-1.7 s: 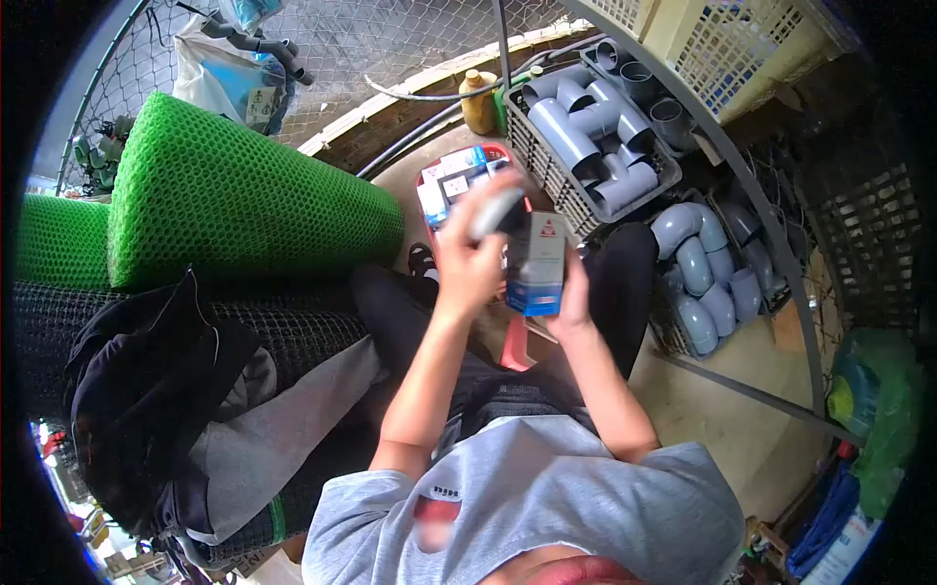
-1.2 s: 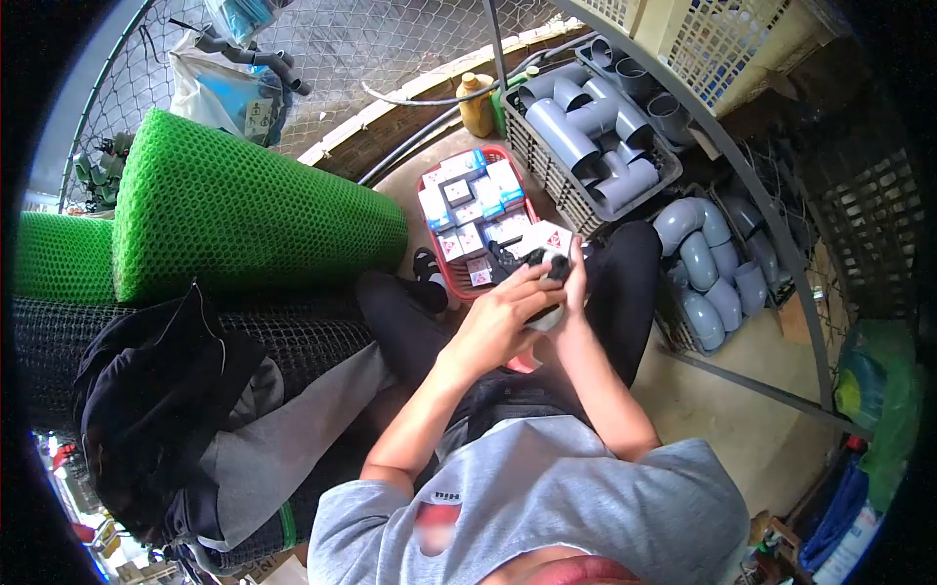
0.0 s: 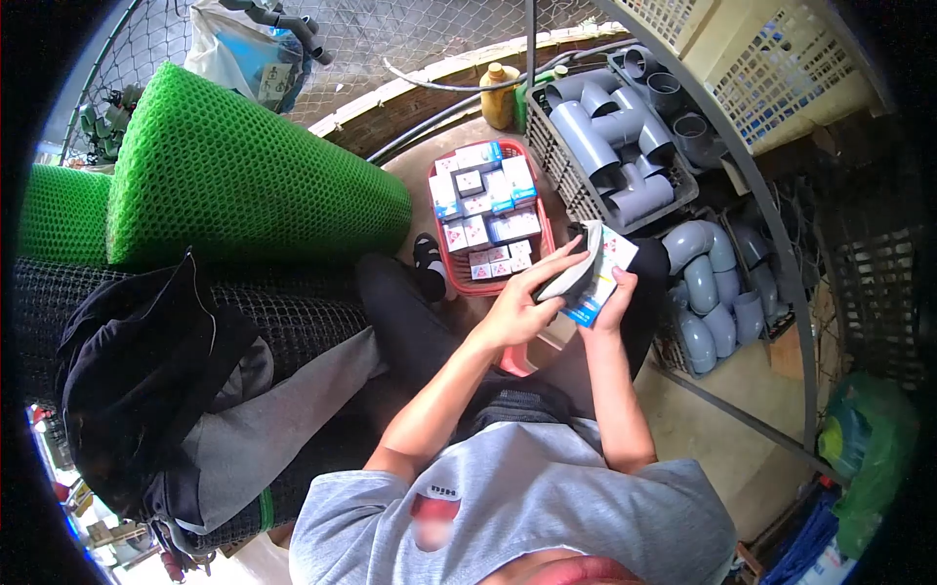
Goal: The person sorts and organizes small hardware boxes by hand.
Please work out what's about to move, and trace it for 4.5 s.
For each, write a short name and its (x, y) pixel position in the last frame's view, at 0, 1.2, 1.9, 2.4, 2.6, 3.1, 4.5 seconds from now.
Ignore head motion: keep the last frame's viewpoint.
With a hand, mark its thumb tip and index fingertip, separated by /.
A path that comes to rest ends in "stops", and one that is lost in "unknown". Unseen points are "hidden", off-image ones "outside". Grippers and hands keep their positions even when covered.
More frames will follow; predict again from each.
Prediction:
black cloth with a pale stripe: (571, 268) (511, 301) (499, 251) (502, 238) (506, 223) (532, 216) (650, 260)
white and blue hardware box: (597, 273) (594, 228) (490, 202) (495, 187) stops
left hand: (554, 306)/(585, 257) (502, 285)/(513, 265) (509, 215)/(481, 221) (516, 206)/(484, 206) (514, 190)/(477, 196) (515, 194)/(539, 201) outside
right hand: (618, 266)/(588, 235) (586, 238)/(622, 216) (548, 259)/(555, 238) (557, 254)/(559, 235) (556, 252)/(556, 232) (568, 247)/(582, 233) (652, 275)/(657, 273)

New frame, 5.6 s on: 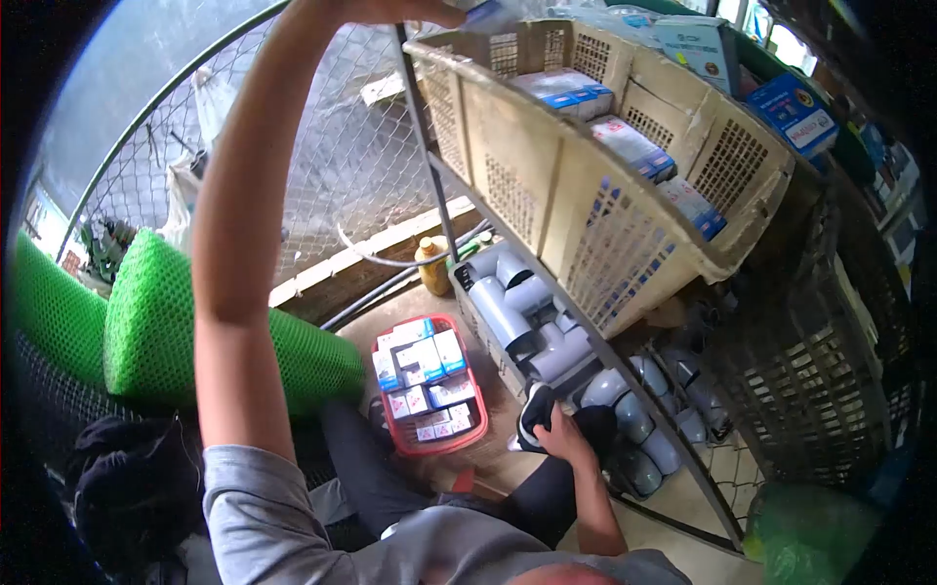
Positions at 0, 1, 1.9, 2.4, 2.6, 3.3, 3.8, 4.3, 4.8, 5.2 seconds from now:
black cloth with a pale stripe: (536, 414) (402, 396) (437, 466) (444, 458) (422, 431) (425, 469) (381, 461) (417, 468) (413, 457) (393, 463)
white and blue hardware box: (490, 15) (439, 415) (472, 434) (466, 435) (450, 453) (460, 429) (437, 429) (440, 438) (439, 434) (446, 438)
left hand: (463, 28)/outside (409, 459)/(377, 405) (421, 476)/(435, 451) (458, 468)/(447, 437) (435, 443)/(427, 412) (434, 479)/(434, 444) (433, 489)/(436, 460) (428, 484)/(428, 458) (425, 482)/(436, 462) (420, 493)/(438, 478)
right hand: (537, 427)/(549, 404) (454, 411)/(435, 388) (505, 419)/(473, 405) (489, 426)/(470, 393) (469, 439)/(467, 403) (484, 418)/(464, 407) (464, 418)/(439, 403) (463, 411)/(441, 399) (448, 416)/(441, 413) (464, 419)/(449, 421)

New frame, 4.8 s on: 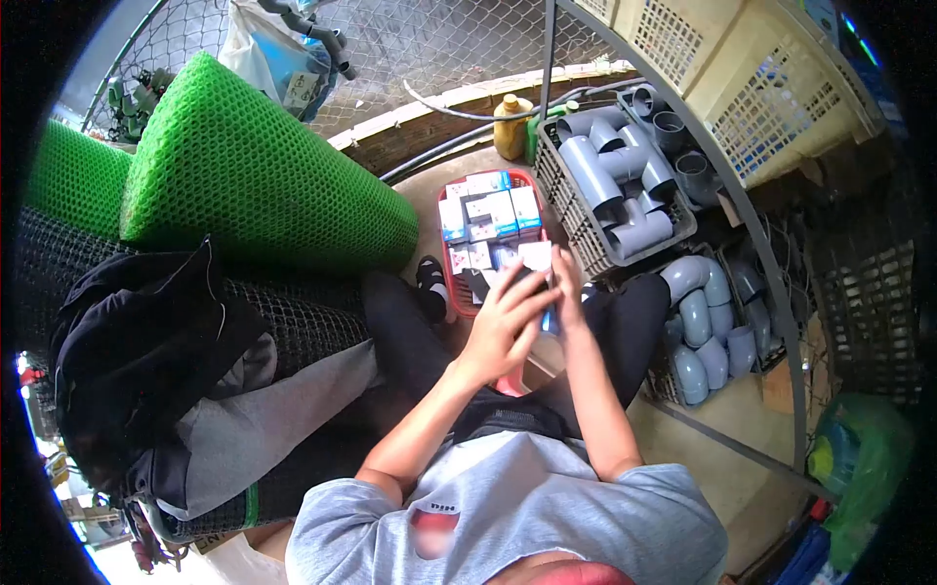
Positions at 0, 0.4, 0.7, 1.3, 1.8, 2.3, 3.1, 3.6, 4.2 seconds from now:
black cloth with a pale stripe: (524, 287) (494, 295) (514, 315) (485, 311) (490, 315) (478, 305) (480, 293) (485, 298) (465, 292)
white and blue hardware box: (539, 273) (542, 282) (539, 271) (555, 269) (518, 284) (504, 250) (541, 181) (515, 285) (481, 289)
left hand: (533, 320)/(554, 294) (522, 336)/(550, 316) (498, 289)/(514, 279) (480, 297)/(489, 283) (507, 300)/(502, 288) (489, 291)/(479, 280) (494, 290)/(491, 281) (498, 297)/(492, 289) (479, 287)/(457, 278)
right hand: (556, 251)/(543, 251) (570, 260)/(546, 264) (537, 259)/(577, 244) (546, 263)/(581, 245) (519, 278)/(544, 269) (504, 261)/(516, 243) (535, 191)/(553, 175) (514, 289)/(525, 288) (501, 305)/(490, 283)

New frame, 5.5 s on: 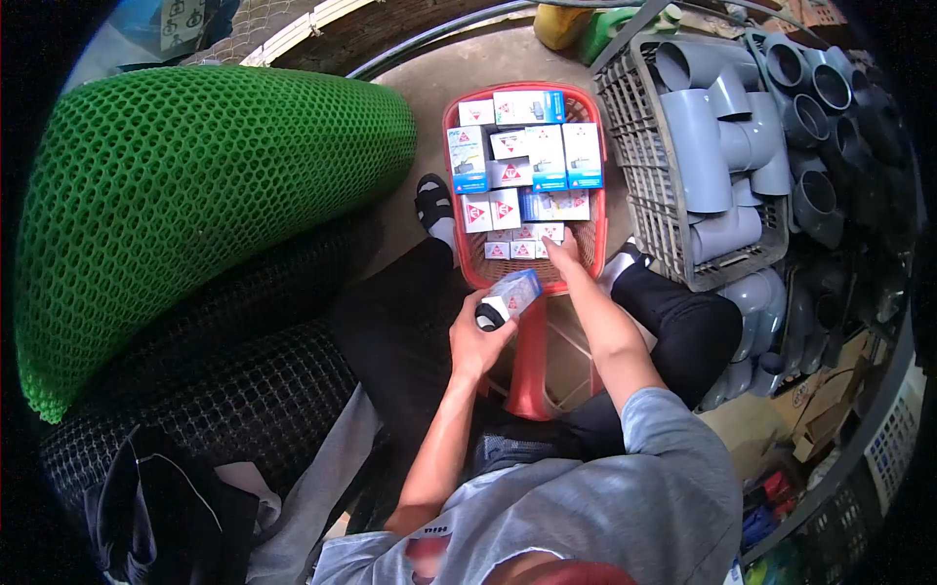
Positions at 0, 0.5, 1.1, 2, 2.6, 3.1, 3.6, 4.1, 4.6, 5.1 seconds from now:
black cloth with a pale stripe: (489, 314) (488, 315) (543, 297) (547, 289) (536, 290) (539, 294) (511, 285) (554, 317) (615, 363) (696, 428)
white and blue hardware box: (511, 295) (514, 297) (546, 268) (560, 258) (551, 249) (557, 255) (559, 250) (559, 250) (561, 256) hidden
left hand: (514, 318)/(487, 292) (519, 319)/(487, 297) (560, 264)/(521, 263) (550, 263)/(535, 259) (551, 255)/(536, 253) (554, 262)/(540, 255) (556, 270)/(567, 240) (549, 266)/(566, 235) (557, 268)/(557, 246) (755, 489)/(782, 448)
right hand: (541, 238)/(553, 230) (525, 249)/(531, 242) (683, 344)/(682, 315) (718, 400)/(734, 385) (717, 397)/(732, 383) (716, 393)/(730, 378) (717, 392)/(731, 378) (718, 390)/(733, 377) (718, 395)/(737, 380) (732, 417)/(720, 384)

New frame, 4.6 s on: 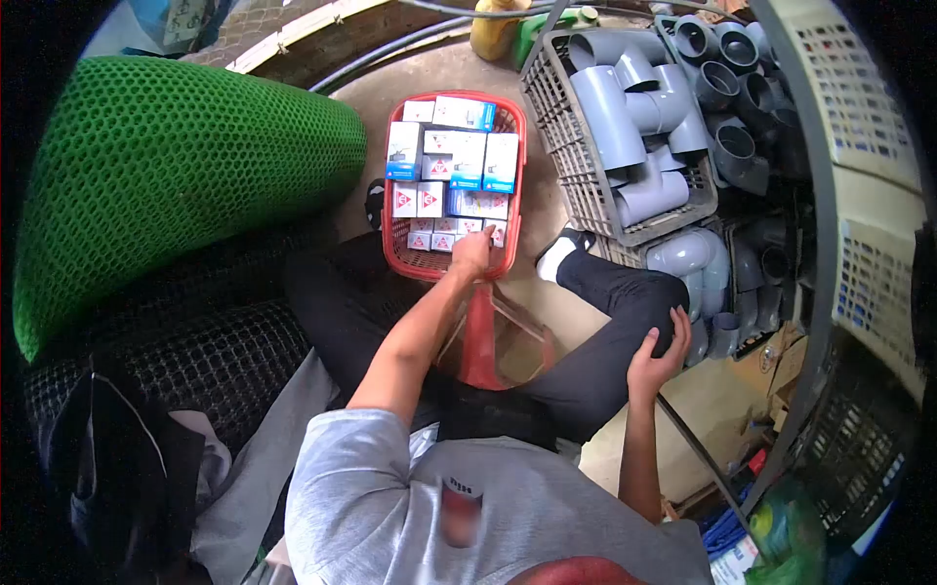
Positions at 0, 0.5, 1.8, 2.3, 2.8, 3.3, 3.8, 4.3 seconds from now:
black cloth with a pale stripe: (547, 307) (635, 345) (684, 327) (669, 320) (826, 371) (728, 361) (594, 392) (624, 377)
white and blue hardware box: (495, 233) hidden (528, 250) stops
white and blue hardware box: hidden hidden hidden hidden (841, 373) (638, 417) (549, 406) (575, 400)
left hand: (494, 246)/(493, 227) (701, 355)/(715, 306) unknown
right hand: (659, 329)/(675, 311) (671, 330)/(647, 295) (714, 329)/(687, 297) (689, 318)/(674, 298) (841, 364)/(866, 312) (755, 366)/(781, 284) (596, 410)/(604, 349) (621, 394)/(628, 338)

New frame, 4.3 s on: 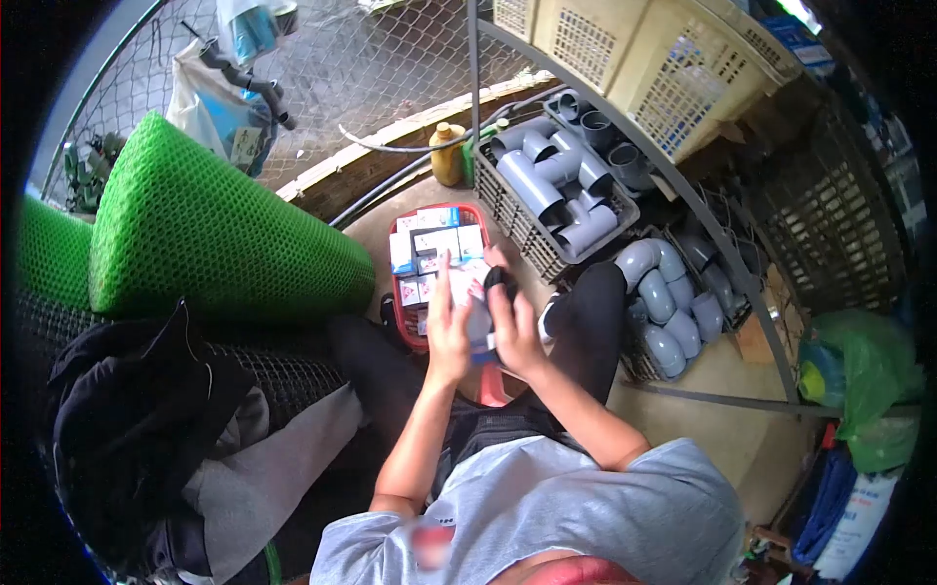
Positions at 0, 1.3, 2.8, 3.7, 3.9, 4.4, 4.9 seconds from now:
black cloth with a pale stripe: (499, 284) (699, 353) (817, 231) (701, 269) (662, 282) (646, 322) (664, 320)
white and blue hardware box: (471, 307) (709, 295) (832, 156) (672, 188) (634, 219) (669, 273) (707, 281)
beige plastic crate of boxes: (644, 66) (651, 38) (630, 69) (405, 221) (410, 230) (479, 218) (507, 208)
left hand: (466, 298)/(446, 256) (674, 40)/outside outside (189, 187)/(187, 179) (211, 198)/(203, 191) (326, 143)/(313, 137) (385, 101)/(372, 95)
right hand: (497, 290)/(492, 259) (734, 293)/(714, 272) (870, 161)/(846, 133) (716, 169)/(675, 128) (667, 200)/(632, 168) (701, 280)/(687, 244) (706, 280)/(718, 252)

